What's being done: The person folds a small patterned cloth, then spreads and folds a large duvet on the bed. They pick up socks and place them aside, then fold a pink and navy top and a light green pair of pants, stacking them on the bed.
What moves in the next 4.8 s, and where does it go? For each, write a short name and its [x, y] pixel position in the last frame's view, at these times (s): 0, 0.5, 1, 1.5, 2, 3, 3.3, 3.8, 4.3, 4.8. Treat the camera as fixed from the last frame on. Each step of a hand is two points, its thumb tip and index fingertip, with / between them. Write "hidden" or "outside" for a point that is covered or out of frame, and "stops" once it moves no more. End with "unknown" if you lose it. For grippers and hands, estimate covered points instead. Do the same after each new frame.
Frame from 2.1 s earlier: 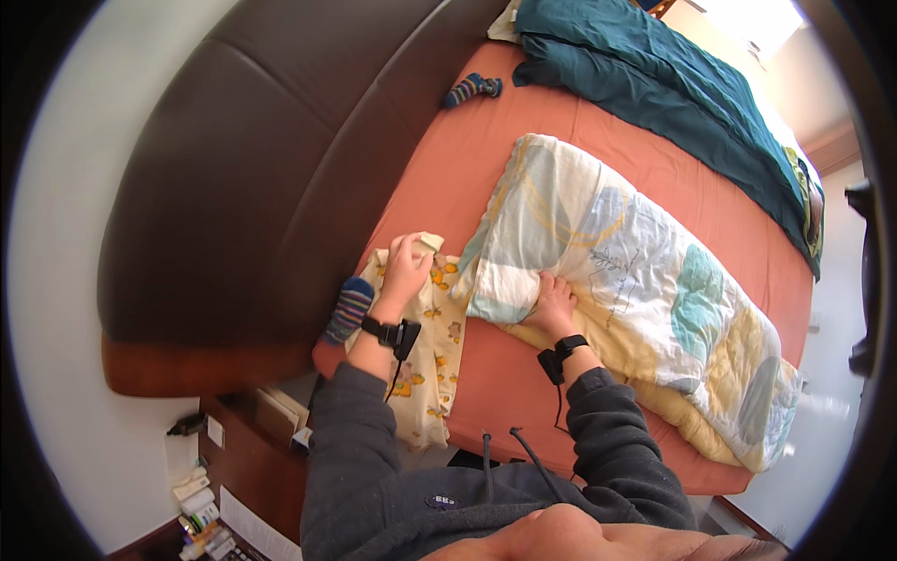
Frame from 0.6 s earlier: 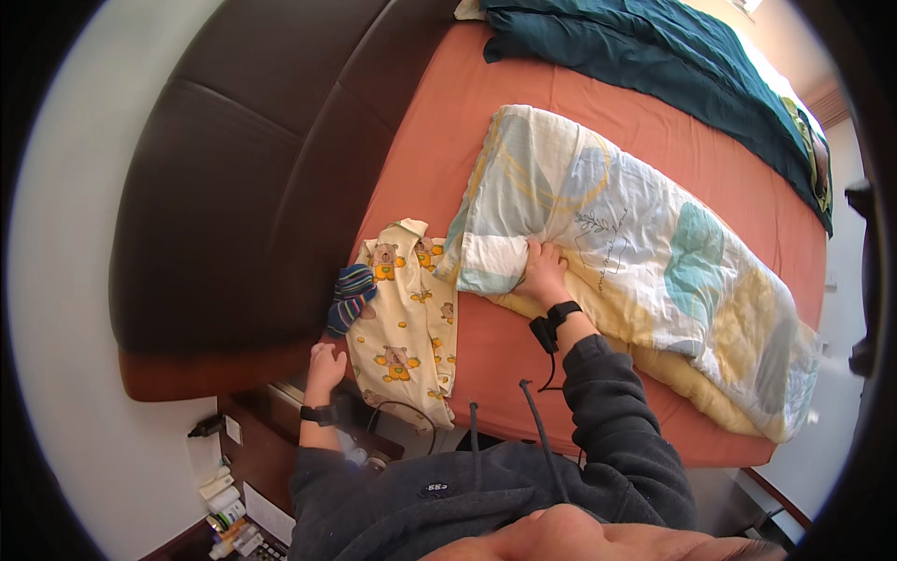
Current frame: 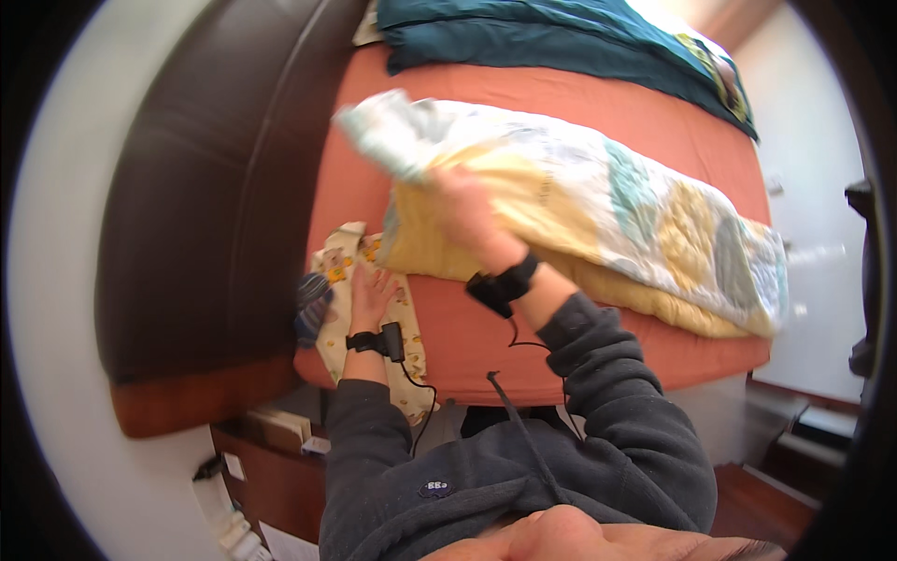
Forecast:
pastel patterned duvet: [596, 210] [623, 233] [626, 250] [627, 262] [678, 286] [667, 246] [614, 262] [606, 256] [666, 273] [657, 250]
left hand: [359, 267]/[360, 268] [398, 208]/[406, 217] [312, 296]/[314, 289] [433, 311]/[436, 321] [451, 384]/[459, 363] [434, 190]/[433, 173] [426, 302]/[431, 304] [398, 326]/[397, 323] [369, 308]/[363, 272] [473, 281]/[465, 273]
right hand: [432, 195]/[437, 191] [577, 331]/[578, 330] [662, 395]/[658, 397] [677, 359]/[674, 359] [700, 303]/[685, 306] [751, 264]/[742, 253] [688, 298]/[684, 299] [677, 323]/[672, 329] [673, 296]/[659, 290] [693, 402]/[688, 398]

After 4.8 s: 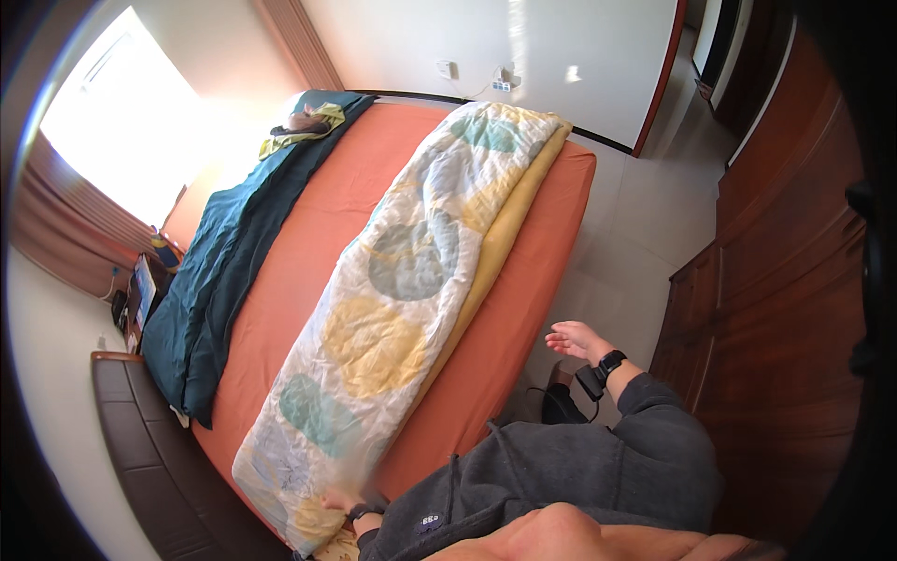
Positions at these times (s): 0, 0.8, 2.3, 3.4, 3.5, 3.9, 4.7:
pastel patterned duvet: [399, 302] [409, 264] [429, 271] [460, 243] [460, 240] [455, 267] [432, 231]
left hand: [328, 488]/[323, 487] [493, 204]/[500, 212] [537, 160]/[542, 174] [572, 133]/[572, 144] [574, 132]/[574, 143] [562, 146]/[568, 158] [537, 98]/[533, 112]
right hand: [556, 327]/[552, 329] [686, 211]/[684, 212] [554, 73]/[552, 76] [468, 96]/[461, 103] [468, 93]/[461, 100] [478, 124]/[459, 136] [442, 81]/[440, 89]

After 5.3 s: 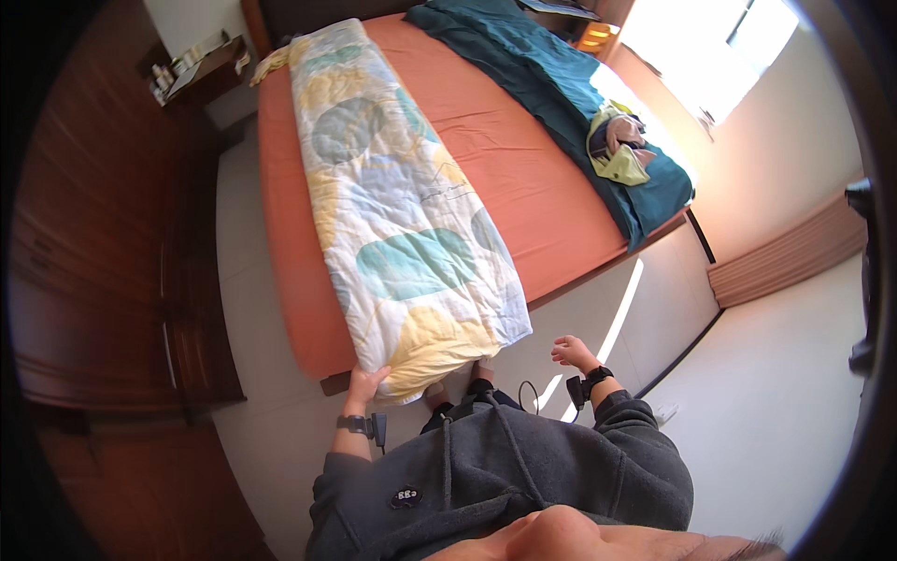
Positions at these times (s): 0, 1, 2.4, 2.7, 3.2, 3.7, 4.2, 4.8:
pastel patterned duvet: [385, 196] [380, 147] stops
pink and navy top: [619, 136] [619, 136] [682, 84] [701, 100] [692, 146] [711, 183] [723, 192] [730, 172]
left hand: [386, 370]/[379, 355] [555, 295]/[549, 294] [671, 73]/[669, 63] [685, 75]/[682, 57] [672, 162]/[661, 145] [679, 174]/[672, 158] [720, 174]/[712, 163] [725, 192]/[713, 185]
right hand: [554, 350]/[556, 344] [663, 383]/[661, 381] [711, 199]/[708, 196] [683, 147]/[672, 138] [681, 116]/[676, 104] [703, 177]/[699, 170] [677, 163]/[671, 165] [691, 104]/[689, 107]

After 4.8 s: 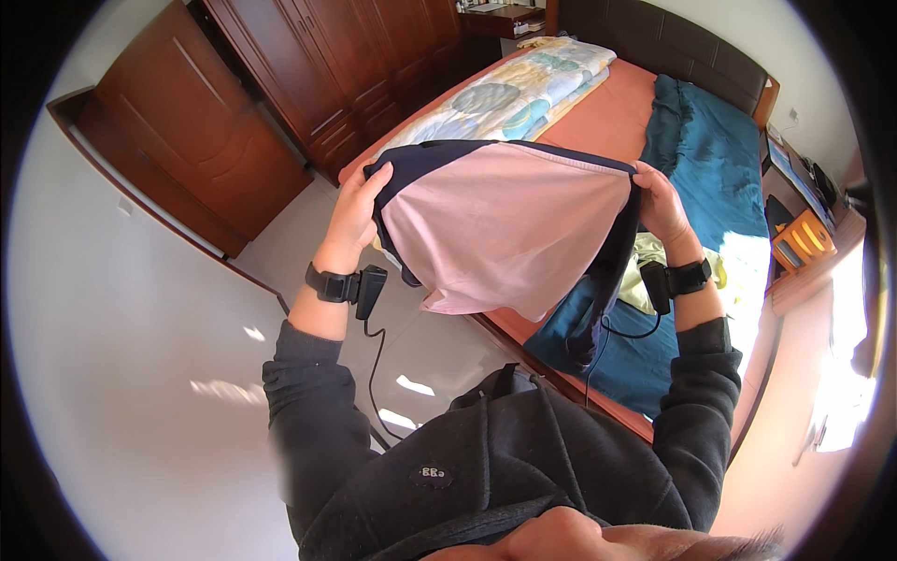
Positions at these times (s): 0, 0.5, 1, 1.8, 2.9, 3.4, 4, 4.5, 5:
pink and navy top: [505, 224] [483, 234] [428, 262] [311, 308] [278, 315] [348, 277] [412, 247] [421, 294] [401, 296]
left hand: [385, 166]/[394, 160] [374, 176]/[382, 170] [426, 268]/[415, 207] [271, 289]/[287, 279] [252, 309]/[240, 289] [263, 295]/[272, 266] [346, 267]/[359, 218] [395, 211]/[435, 219] [360, 278]/[361, 261]
right hand: [638, 176]/[622, 172] [626, 164]/[610, 162] [388, 166]/[379, 170] [348, 292]/[335, 285] [307, 323]/[289, 293] [354, 241]/[347, 254] [492, 190]/[478, 189] [426, 219]/[411, 185] [402, 195]/[395, 186]

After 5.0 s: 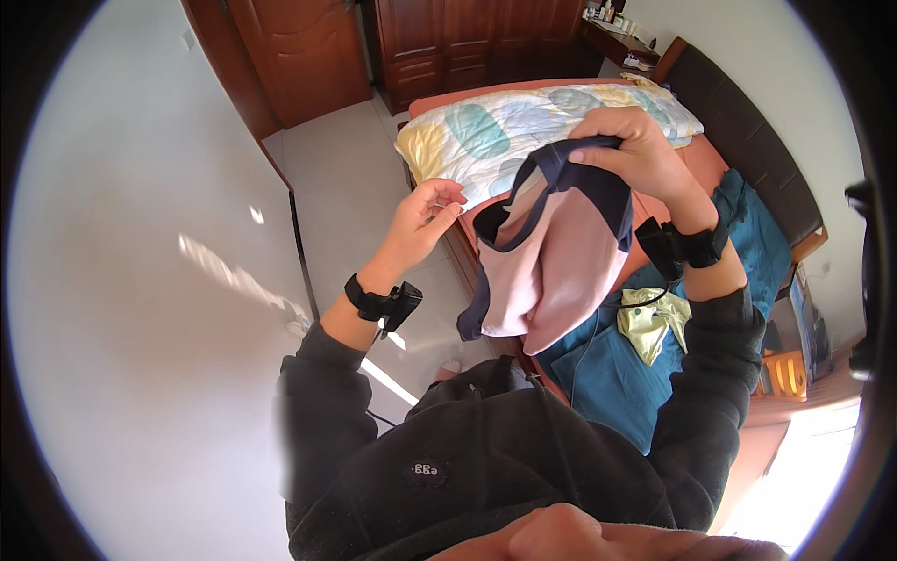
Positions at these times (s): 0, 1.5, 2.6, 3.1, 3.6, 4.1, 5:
pink and navy top: [554, 245] [563, 255] [553, 248] [563, 248] [585, 240] [586, 229] [526, 245]
left hand: [457, 206]/[463, 190] [547, 224]/[544, 222] [374, 221]/[373, 200] [517, 256]/[538, 221] [497, 169]/[494, 154] [486, 132]/[493, 135] [427, 144]/[420, 136]
right hand: [576, 155]/[573, 144] [625, 194]/[627, 179] [626, 191]/[629, 176] [649, 195]/[655, 178] [709, 200]/[708, 196] [696, 189]/[695, 181] [656, 160]/[653, 153]

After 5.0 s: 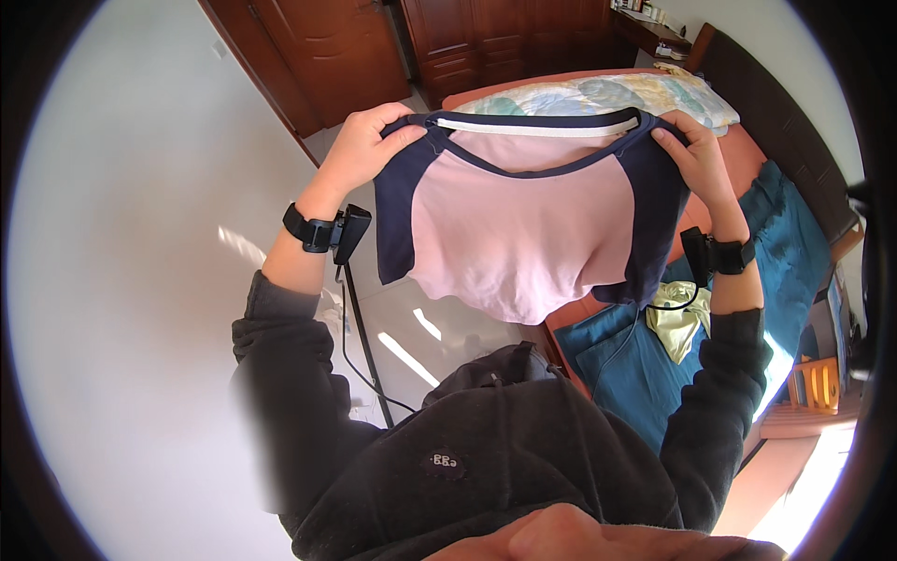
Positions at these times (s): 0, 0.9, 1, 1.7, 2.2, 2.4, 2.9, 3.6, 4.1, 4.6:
pink and navy top: [521, 224] [544, 225] [543, 225] [541, 183] [555, 203] [550, 197] [568, 207] [548, 216] [554, 208] [563, 202]
left hand: [421, 132]/[417, 126] [530, 111]/[521, 109] [531, 111]/[521, 109] [493, 156]/[495, 143] [506, 275]/[511, 262] [505, 270]/[509, 263] [476, 199]/[480, 197] [513, 194]/[529, 202] [511, 240]/[538, 228] [451, 216]/[475, 225]
right hand: [657, 134]/[655, 128] [544, 76]/[529, 71] [548, 77]/[532, 73] [514, 97]/[512, 80] [612, 107]/[596, 88] [624, 127]/[604, 105] [659, 124]/[657, 112] [566, 129]/[558, 122] [604, 130]/[590, 127] [645, 136]/[634, 139]

